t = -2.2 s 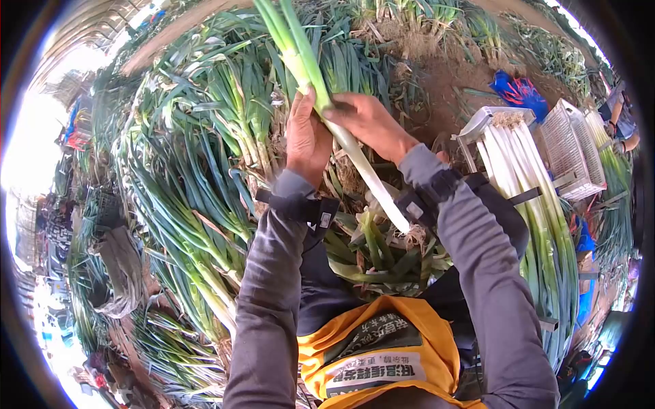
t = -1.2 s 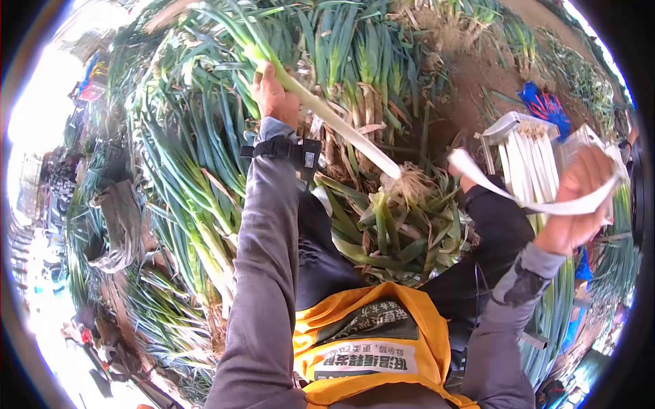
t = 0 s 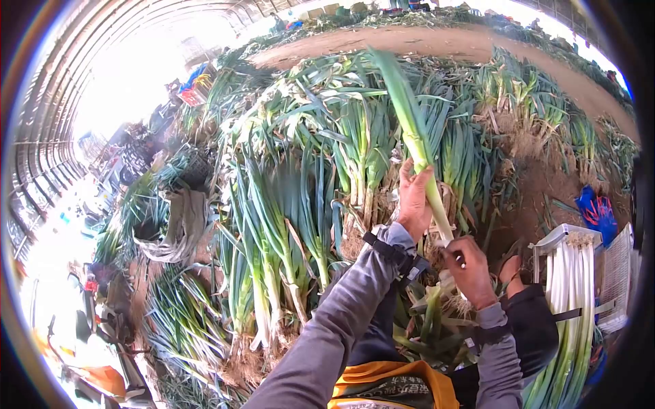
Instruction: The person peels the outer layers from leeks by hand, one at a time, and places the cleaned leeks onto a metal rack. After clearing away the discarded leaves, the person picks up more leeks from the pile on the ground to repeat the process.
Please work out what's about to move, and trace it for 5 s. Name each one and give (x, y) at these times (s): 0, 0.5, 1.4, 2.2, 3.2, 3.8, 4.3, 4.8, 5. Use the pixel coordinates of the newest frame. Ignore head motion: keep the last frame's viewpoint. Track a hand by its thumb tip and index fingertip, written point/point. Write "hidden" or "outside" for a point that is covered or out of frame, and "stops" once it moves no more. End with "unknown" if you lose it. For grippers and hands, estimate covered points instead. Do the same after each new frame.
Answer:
leek with long white stalk: (425, 176) (437, 179) (411, 176) (481, 210) (371, 168) (446, 184) (469, 199) (481, 202) (487, 208)
left hand: (431, 169)/(415, 157) (441, 171)/(426, 154) (408, 153)/(400, 146) (481, 197)/(489, 193) (378, 157)/(368, 148) (441, 166)/(434, 156) (479, 185)/(469, 175) (485, 193)/(476, 176) (488, 195)/(482, 182)
right hand: (450, 253)/(454, 246) (456, 248)/(459, 244) (469, 283)/(471, 272) (486, 216)/(489, 211) (459, 324)/(464, 320) (459, 234)/(467, 222) (472, 237)/(478, 232) (491, 242)/(500, 230) (494, 247)/(500, 232)

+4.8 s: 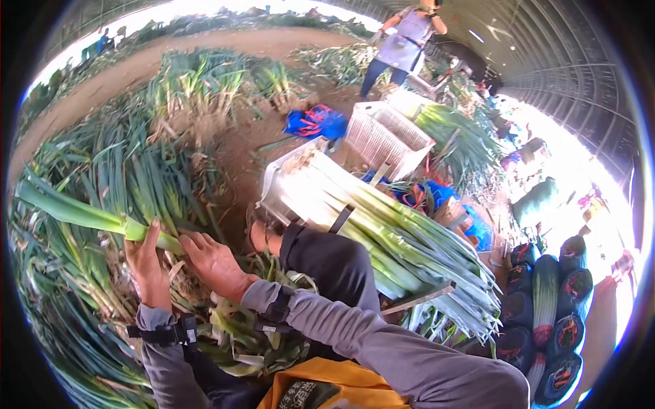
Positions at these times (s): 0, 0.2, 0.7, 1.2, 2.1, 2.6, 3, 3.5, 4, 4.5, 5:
leek with long white stalk: (156, 237) (164, 236) (123, 242) (94, 271) (99, 308) (131, 249) (210, 196) (406, 138) (383, 201) (370, 198) (353, 193)
left hand: (154, 225)/(140, 216) (157, 225)/(148, 216) (107, 232)/(98, 231) (70, 253)/(63, 257) (67, 317)/(72, 314) (103, 252)/(111, 246) (167, 223)/(185, 218) (201, 221)/(210, 222) (220, 234)/(227, 235) (219, 231)/(227, 232) (122, 245)/(129, 242)
right hand: (193, 260)/(187, 245) (200, 260)/(190, 245) (203, 332)/(202, 323) (258, 349)/(259, 340) (277, 331)/(277, 337) (183, 267)/(177, 261) (212, 199)/(208, 188) (414, 152)/(417, 140) (375, 213)/(382, 210) (374, 213)/(377, 212) (323, 204)/(316, 197)

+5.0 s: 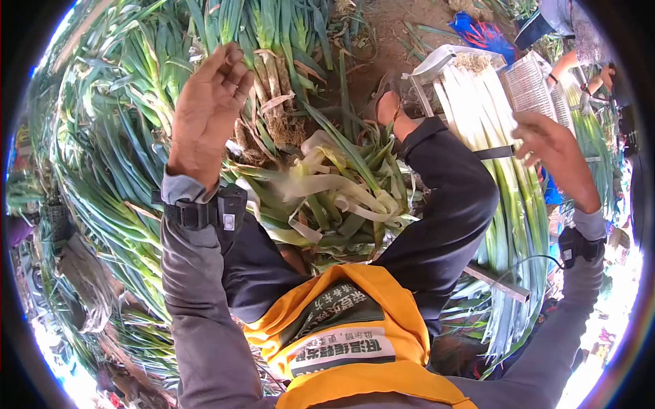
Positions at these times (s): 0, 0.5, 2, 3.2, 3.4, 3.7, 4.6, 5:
leek with thick leafy top: (274, 61) (274, 61) (252, 83) (221, 89) (242, 76) (267, 55) (276, 52) (290, 53)
left hand: (219, 50)/(233, 49) (122, 97)/(134, 81) (181, 55)/(200, 57) (165, 65)/(165, 57) (206, 78)/(197, 58) (217, 56)/(224, 45) (214, 57)/(224, 41) (208, 56)/(232, 46)
right hand: (522, 137)/(511, 121) (282, 115)/(286, 108) (290, 215)/(289, 193) (344, 196)/(349, 192) (331, 159)/(328, 148) (258, 78)/(250, 78) (280, 69)/(264, 73) (274, 108)/(268, 93)

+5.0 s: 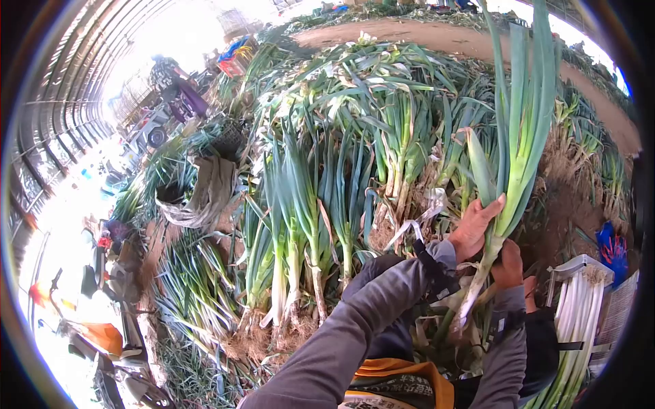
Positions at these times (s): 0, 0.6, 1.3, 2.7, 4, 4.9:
leek with thick leafy top: (507, 213) (456, 183) (474, 190) (481, 215) (483, 207) (474, 203)
left hand: (502, 198)/(508, 200) (444, 155)/(462, 161) (479, 186)/(481, 184) (489, 188)/(492, 188) (482, 169)/(499, 172) (456, 161)/(475, 164)
right hand: (490, 243)/(492, 232) (494, 295)/(497, 289) (489, 238)/(486, 233) (496, 275)/(498, 275) (492, 248)/(499, 242) (491, 284)/(501, 270)

